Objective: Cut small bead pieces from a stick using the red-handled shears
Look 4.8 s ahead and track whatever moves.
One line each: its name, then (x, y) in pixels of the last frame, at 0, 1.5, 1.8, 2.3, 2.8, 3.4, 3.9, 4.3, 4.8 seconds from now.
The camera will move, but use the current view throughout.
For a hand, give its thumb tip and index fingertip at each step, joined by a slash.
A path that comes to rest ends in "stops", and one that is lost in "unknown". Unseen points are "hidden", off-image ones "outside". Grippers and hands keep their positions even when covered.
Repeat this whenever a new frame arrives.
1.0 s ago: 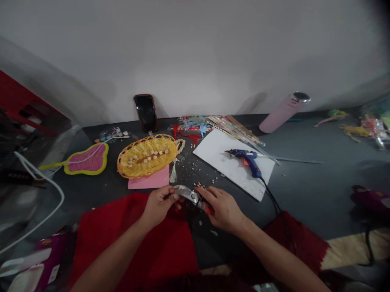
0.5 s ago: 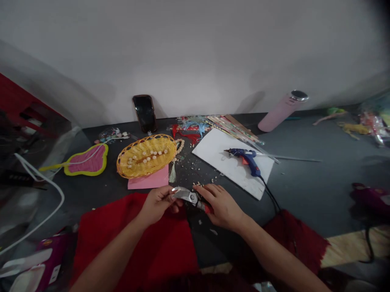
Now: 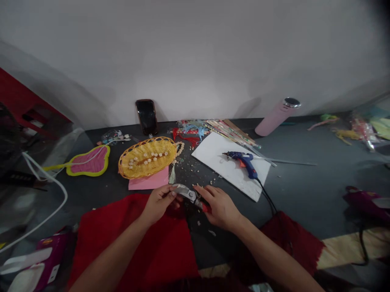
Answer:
left hand: (177, 192)/(180, 194) (178, 187)/(181, 191) (179, 188)/(179, 193) (178, 190)/(178, 195) (178, 196)/(175, 202) (178, 190)/(176, 192) (176, 192)/(177, 196) (177, 191)/(178, 191) (175, 193)/(175, 197)

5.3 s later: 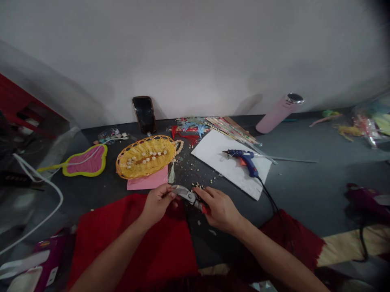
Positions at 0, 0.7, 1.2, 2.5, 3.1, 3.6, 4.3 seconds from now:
red-handled shears: (195, 201) (195, 202) (195, 202) (195, 201) (195, 203) (196, 208) (197, 190)
left hand: (176, 193)/(176, 196) (176, 193)/(176, 198) (177, 194)/(175, 200) (176, 194)/(175, 197) (178, 196)/(176, 200) (175, 204)/(173, 208) (177, 191)/(176, 195)
right hand: (205, 207)/(193, 189) (206, 209)/(194, 191) (208, 208)/(193, 189) (206, 207)/(193, 188) (207, 209)/(193, 189) (206, 211)/(192, 194) (204, 197)/(200, 179)

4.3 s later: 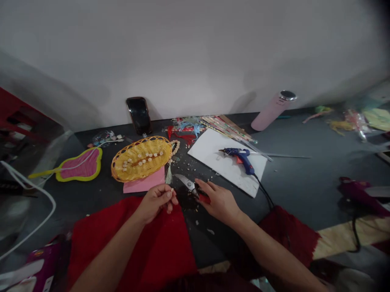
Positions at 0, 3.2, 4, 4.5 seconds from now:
red-handled shears: (194, 191) hidden (223, 188) (223, 188)
short pale stick: (171, 191) (174, 191) (184, 194) (190, 196)
left hand: (174, 192)/(173, 196) (177, 194)/(179, 188) (191, 196)/(190, 202) (190, 197)/(190, 200)

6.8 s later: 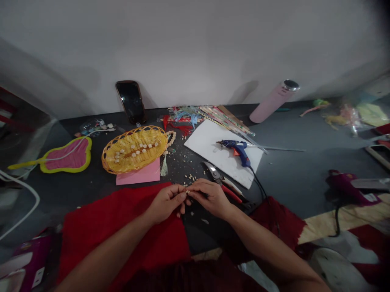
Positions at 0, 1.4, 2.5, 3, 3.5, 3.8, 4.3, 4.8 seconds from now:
short pale stick: (186, 192) (175, 178) (176, 179) (179, 181) (184, 188) stops
left hand: (187, 194)/(188, 197) (175, 180)/(176, 173) (177, 182)/(178, 176) (180, 184)/(183, 180) (186, 190)/(186, 194) (185, 192)/(186, 196) stops
right hand: (191, 194)/(186, 190) (208, 176)/(203, 177) (199, 180)/(195, 176) (194, 181)/(192, 179) (189, 190)/(187, 187) (188, 192)/(186, 190) (188, 193)/(186, 191) (217, 178)/(213, 171)

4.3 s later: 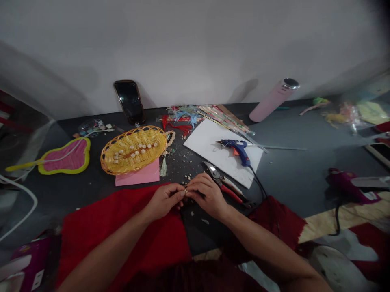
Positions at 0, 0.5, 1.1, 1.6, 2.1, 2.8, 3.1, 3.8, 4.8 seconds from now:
red-handled shears: (219, 179) (218, 175) (220, 180) (208, 179) (194, 184) (202, 184) (197, 189) (189, 188) (188, 190)
short pale stick: (185, 191) (185, 188) (182, 187) (167, 178) (161, 175) (165, 177) (166, 178) (160, 175) (162, 178)
left hand: (185, 193)/(187, 197) (185, 190)/(184, 198) (184, 190)/(183, 193) (171, 181)/(167, 181) (164, 177)/(161, 178) (167, 178)/(165, 180) (168, 180)/(165, 181) (163, 177)/(160, 178) (163, 179)/(162, 181)
right hand: (188, 193)/(186, 191) (217, 179)/(213, 171) (221, 189)/(224, 187) (208, 188)/(208, 187) (198, 192)/(197, 191) (200, 199)/(198, 194) (200, 210)/(193, 194) (200, 198)/(191, 195) (197, 199)/(192, 197)

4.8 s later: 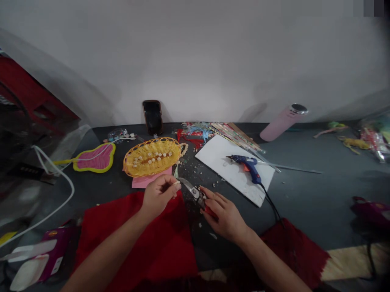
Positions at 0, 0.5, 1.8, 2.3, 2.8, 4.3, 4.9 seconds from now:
red-handled shears: (199, 198) (199, 196) (199, 198) (216, 182) (220, 179) stops
short pale stick: (177, 183) (175, 181) (176, 182) (185, 188) (191, 191) (198, 203) (198, 202)
left hand: (178, 184)/(176, 186) (176, 183)/(174, 184) (177, 184)/(176, 186) (186, 190)/(184, 191) (192, 191)/(190, 195) (199, 203)/(197, 209) (199, 204)/(197, 210)
right hand: (207, 209)/(202, 205) (208, 209)/(200, 203) (208, 209)/(201, 206) (215, 195)/(214, 191) (219, 190)/(218, 184) (202, 204)/(199, 205) (203, 204)/(196, 202)

